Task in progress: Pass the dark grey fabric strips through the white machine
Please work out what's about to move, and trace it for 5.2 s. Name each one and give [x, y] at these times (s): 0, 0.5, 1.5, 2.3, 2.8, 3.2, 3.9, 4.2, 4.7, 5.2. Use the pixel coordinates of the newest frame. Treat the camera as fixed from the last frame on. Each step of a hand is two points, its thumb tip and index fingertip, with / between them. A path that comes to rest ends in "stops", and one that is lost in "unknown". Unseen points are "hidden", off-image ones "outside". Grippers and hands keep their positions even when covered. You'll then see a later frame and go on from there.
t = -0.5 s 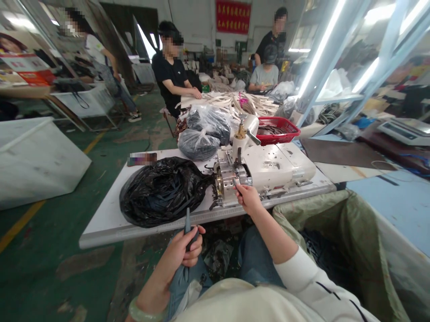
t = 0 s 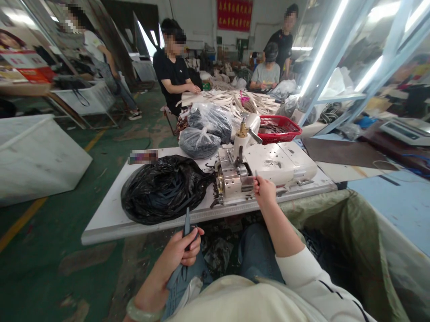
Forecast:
small bunch of dark grey fabric strips: [187, 238] [212, 237] [216, 236] [198, 230] [215, 236] [208, 238] [205, 237] [207, 232] [198, 233] [207, 231]
dark grey fabric strip: [187, 223] [216, 221] [228, 212] [268, 178] hidden hidden hidden hidden hidden hidden
dark grey fabric strip: hidden hidden hidden hidden hidden [222, 231] [230, 222] [239, 204] [231, 208] [227, 213]
left hand: [199, 228]/[203, 234] [226, 232]/[228, 240] [226, 225]/[222, 233] [208, 223]/[214, 229] [210, 211]/[233, 231] [220, 232]/[220, 246] [221, 233]/[222, 239] [221, 230]/[220, 240] [212, 229]/[213, 238] [224, 229]/[220, 232]
right hand: [257, 173]/[257, 179] [283, 210]/[278, 208] [233, 204]/[229, 209] [271, 178]/[268, 183] [250, 222]/[245, 215] [229, 224]/[230, 223] [236, 219]/[233, 214] [237, 199]/[234, 205] [234, 197]/[228, 199] [231, 202]/[225, 204]

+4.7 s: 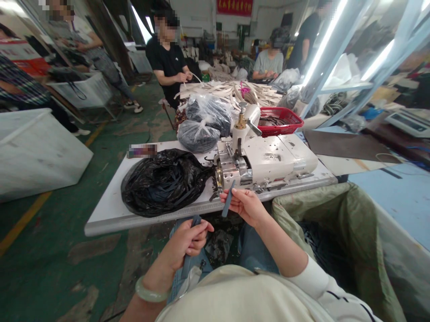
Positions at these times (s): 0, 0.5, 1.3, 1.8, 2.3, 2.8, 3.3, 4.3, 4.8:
small bunch of dark grey fabric strips: [195, 224] [204, 223] [193, 234] [199, 229] [200, 243] [195, 228] [200, 228] [190, 218] [181, 235]
dark grey fabric strip: [228, 200] [224, 205] [237, 170] hidden hidden hidden hidden hidden hidden
dark grey fabric strip: hidden hidden hidden hidden [211, 222] [222, 221] [217, 226] [224, 202] [237, 171]
left hand: [209, 221]/[210, 230] [221, 221]/[217, 224] [200, 219]/[204, 225] [204, 213]/[215, 223] [207, 215]/[218, 233] [212, 226]/[207, 235] [215, 225]/[212, 233] [205, 211]/[205, 217] [187, 217]/[194, 227]
right hand: [231, 190]/[225, 192] [228, 195]/[222, 197] [236, 169]/[238, 173] [307, 198]/[319, 199] [220, 208]/[218, 209] [238, 217]/[235, 215] [223, 226]/[214, 221] [223, 199]/[224, 208] [237, 168]/[238, 174]

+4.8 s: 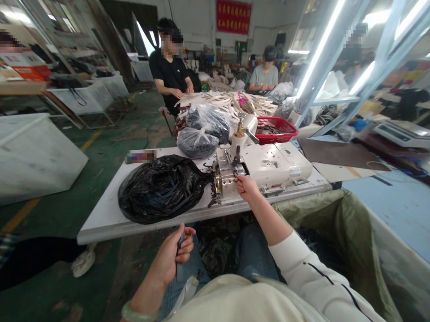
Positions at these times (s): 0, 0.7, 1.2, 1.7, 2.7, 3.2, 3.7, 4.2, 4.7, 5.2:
small bunch of dark grey fabric strips: [180, 241] [205, 235] [185, 275] [195, 228] hidden hidden hidden hidden hidden hidden
dark grey fabric strip: hidden hidden [221, 217] [221, 236] [236, 210] [235, 177] [303, 194] hidden hidden hidden
dark grey fabric strip: hidden hidden hidden hidden [182, 252] [175, 257] [194, 238] [214, 229] [212, 232] [212, 233]
left hand: [186, 223]/[193, 234] [201, 206]/[222, 226] [208, 234]/[208, 247] [210, 223]/[204, 232] [188, 219]/[194, 229] [184, 226]/[191, 232] [192, 222]/[196, 221] [207, 216]/[212, 217] stops
right hand: [236, 174]/[237, 180] [257, 211]/[251, 209] [235, 203]/[235, 211] [239, 227]/[238, 246] [230, 199]/[226, 208] [235, 174]/[236, 180] [296, 194]/[296, 197] [217, 223]/[209, 242] [214, 228]/[205, 241] [212, 219]/[199, 239]

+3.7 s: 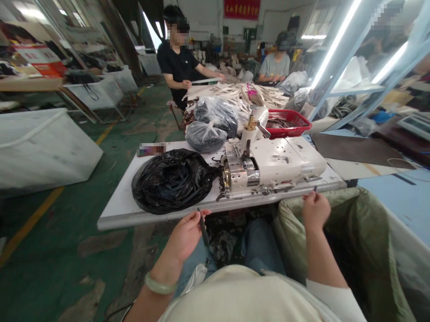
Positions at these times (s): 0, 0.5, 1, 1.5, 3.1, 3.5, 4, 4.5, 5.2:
dark grey fabric strip: [204, 229] [223, 221] [221, 225] [221, 226] hidden hidden hidden hidden hidden
dark grey fabric strip: hidden hidden hidden hidden [189, 189] [212, 197] [216, 210] [218, 207] [220, 209]
left hand: [202, 214]/[205, 213] [217, 209]/[221, 210] [214, 208]/[219, 211] [215, 207]/[219, 211] [193, 193]/[193, 195] [214, 217]/[217, 212] [215, 219]/[219, 217] [217, 219]/[220, 220] [219, 220]/[225, 216]
right hand: [308, 191]/[307, 194] [226, 216]/[219, 234] [223, 221]/[214, 233] [221, 212]/[209, 231] [308, 224]/[312, 228] [210, 202]/[203, 205] [216, 202]/[210, 206] [218, 202]/[214, 206] [224, 198]/[218, 200]

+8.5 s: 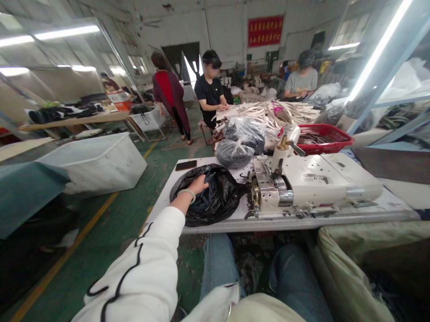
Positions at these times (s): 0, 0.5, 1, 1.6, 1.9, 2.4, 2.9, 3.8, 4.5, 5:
large bunch of dark grey fabric strips: [202, 189] [196, 185] [235, 239] [219, 238] [217, 236] [211, 237] [226, 232] [239, 247] [225, 234] [228, 236]
dark grey fabric strip: hidden hidden [255, 221] [296, 235] [287, 229] [278, 191] hidden hidden hidden hidden
dark grey fabric strip: hidden hidden hidden hidden hidden hidden hidden [267, 235] [274, 205] [278, 190]
left hand: [209, 180]/[208, 177] [199, 175]/[201, 178] [238, 225]/[240, 223] [224, 224]/[221, 223] [223, 224]/[219, 221] [219, 225]/[215, 222] [239, 226]/[236, 226] [253, 234]/[248, 234] [235, 219]/[238, 221] [234, 219]/[237, 220]

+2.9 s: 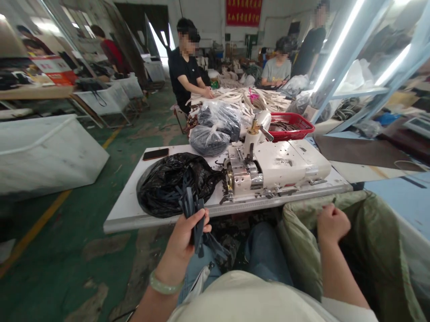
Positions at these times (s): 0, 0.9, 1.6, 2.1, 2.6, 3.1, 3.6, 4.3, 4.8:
large bunch of dark grey fabric strips: [194, 219] [207, 232] [193, 222] [197, 223] [204, 221] [217, 237] [212, 232] [216, 231] [214, 228]
dark grey fabric strip: hidden [234, 217] [244, 190] [249, 175] hidden hidden hidden hidden hidden
dark grey fabric strip: hidden hidden hidden hidden hidden [227, 215] [233, 211] [237, 206] [236, 205]
left hand: [207, 212]/[204, 213] [221, 218]/[217, 219] [203, 205]/[207, 208] [203, 206]/[207, 206] [216, 209]/[217, 210] [228, 218]/[227, 224] [226, 221]/[219, 229] [230, 221]/[221, 228] [228, 222]/[225, 221]
right hand: [326, 203]/[322, 206] [246, 209]/[240, 211] [241, 191]/[243, 196] [248, 171]/[250, 178] [333, 212]/[350, 212] [231, 205]/[230, 215] [246, 197]/[241, 197] [241, 202]/[237, 197] [240, 201]/[235, 196]

